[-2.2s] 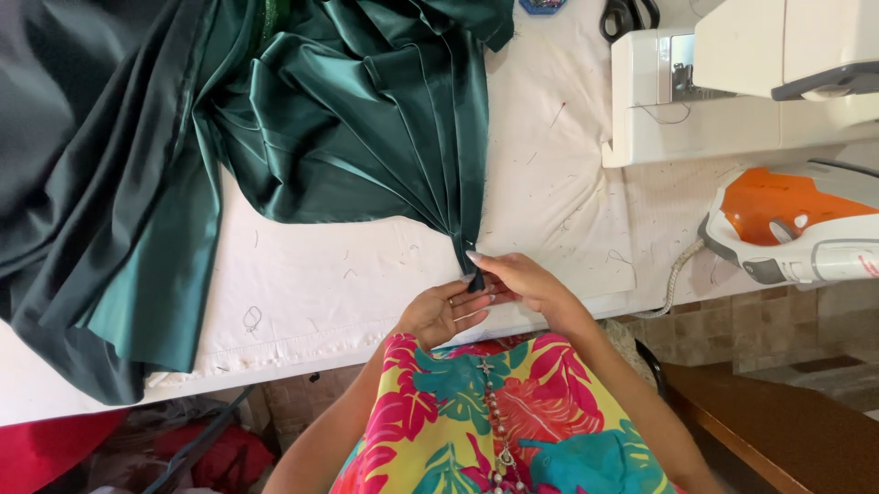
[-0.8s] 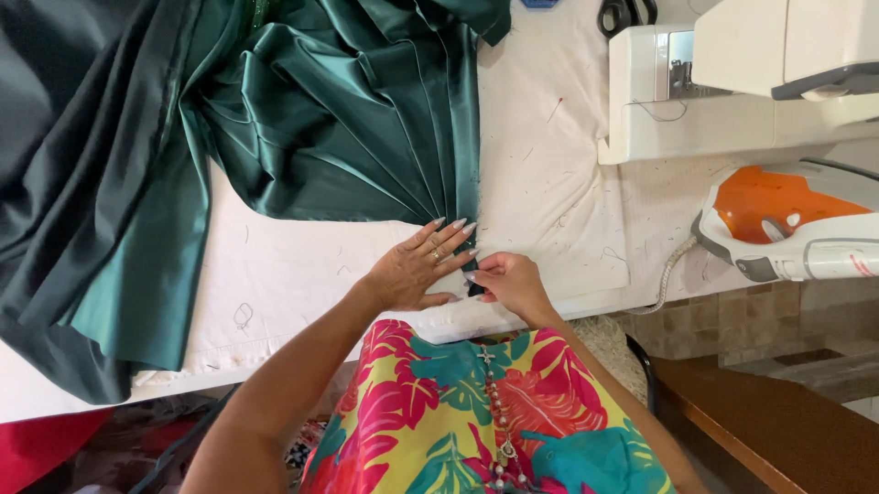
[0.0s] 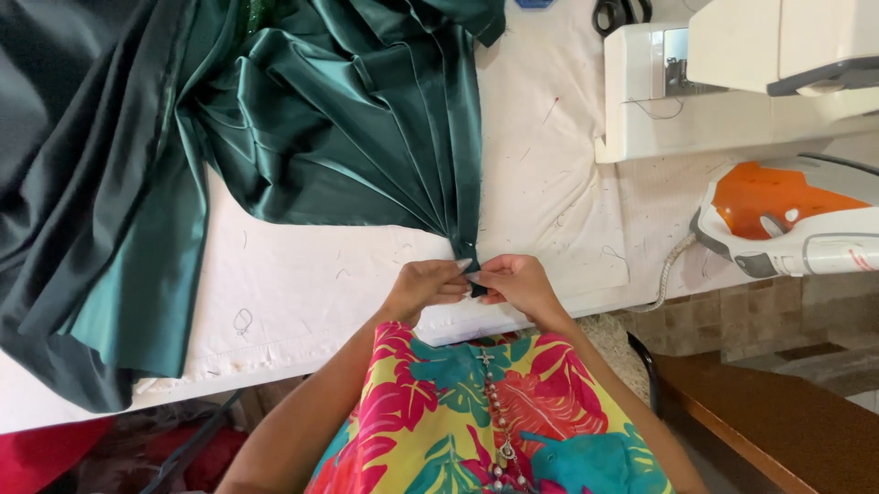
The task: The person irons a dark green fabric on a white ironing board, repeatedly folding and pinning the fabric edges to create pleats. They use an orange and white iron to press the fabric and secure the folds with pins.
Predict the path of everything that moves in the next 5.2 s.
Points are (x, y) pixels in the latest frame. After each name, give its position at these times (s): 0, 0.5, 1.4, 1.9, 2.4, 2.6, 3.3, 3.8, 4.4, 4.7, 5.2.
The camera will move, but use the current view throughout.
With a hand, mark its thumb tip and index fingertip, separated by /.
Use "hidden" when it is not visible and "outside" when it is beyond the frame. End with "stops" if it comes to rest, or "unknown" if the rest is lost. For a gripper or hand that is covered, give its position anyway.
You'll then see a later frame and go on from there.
red-headed sewing pin: (551, 107) (551, 107) (551, 107) (551, 107) (544, 119) (541, 123) (531, 141) (527, 143) (452, 257) stops
right hand: (473, 278)/(480, 273) (472, 283)/(478, 276) (476, 282)/(481, 274) (490, 293)/(492, 281) (544, 100)/(570, 88) (549, 117)/(556, 113) (542, 145)/(550, 128) (542, 142)/(536, 131) (467, 250)/(457, 250) (460, 254)/(453, 254) (456, 257)/(451, 259)

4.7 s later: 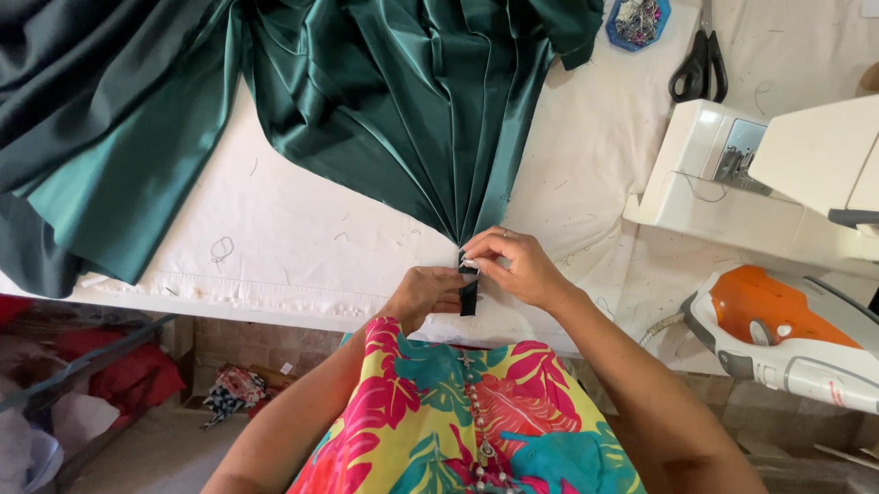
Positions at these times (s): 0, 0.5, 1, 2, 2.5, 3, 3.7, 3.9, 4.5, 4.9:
right hand: (474, 260)/(467, 257) (469, 261)/(463, 261) (457, 271)/(459, 275) (464, 265)/(460, 268) (462, 266)/(459, 269) (457, 272)/(460, 274) (442, 269)/(445, 273) (442, 267)/(445, 273) (442, 267)/(452, 274) (446, 270)/(456, 278)

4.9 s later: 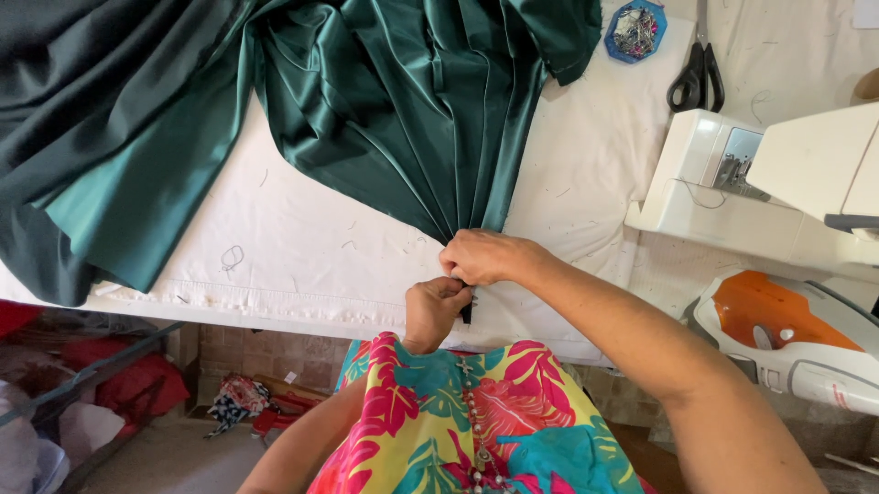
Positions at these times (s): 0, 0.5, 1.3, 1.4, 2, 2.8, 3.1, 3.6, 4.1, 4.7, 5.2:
left hand: (475, 293)/(466, 290) (475, 291)/(475, 291) (466, 285)/(465, 273) (461, 274)/(464, 260) (449, 234)/(459, 215) (465, 231)/(462, 202) (486, 231)/(484, 208) (489, 220)/(484, 210) (474, 275)/(471, 246) (460, 293)/(467, 286) (464, 301)/(469, 294)
right hand: (454, 276)/(463, 284) (494, 227)/(486, 221) (486, 289)/(493, 267) (493, 286)/(496, 265) (508, 230)/(508, 213) (492, 233)/(497, 222) (491, 240)/(495, 227) (497, 237)/(503, 220) (505, 277)/(506, 267) (495, 310)/(490, 308) (474, 316)/(469, 317)

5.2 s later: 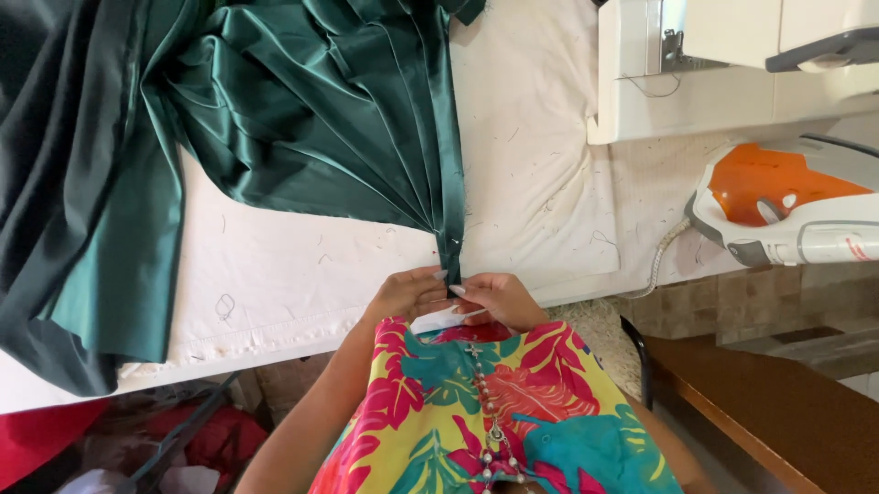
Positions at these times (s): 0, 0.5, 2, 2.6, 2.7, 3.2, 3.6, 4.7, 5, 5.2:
dark green satin dress: (305, 107) (303, 102) (276, 84) (270, 83) (270, 85) (270, 84) (267, 89) (302, 152) stops
sewing pin: hidden hidden hidden hidden hidden outside outside (429, 286) stops
left hand: (443, 277)/(448, 269) (445, 289)/(452, 279) (448, 283)/(461, 291) (447, 284)/(461, 288) (445, 284)/(460, 287) (445, 286)/(461, 289) (446, 285)/(461, 289) (444, 291)/(452, 283) stops
right hand: (457, 289)/(455, 291) (457, 296)/(455, 294) outside outside outside outside outside (433, 274)/(429, 277) (432, 280)/(431, 279) (430, 282)/(430, 281)

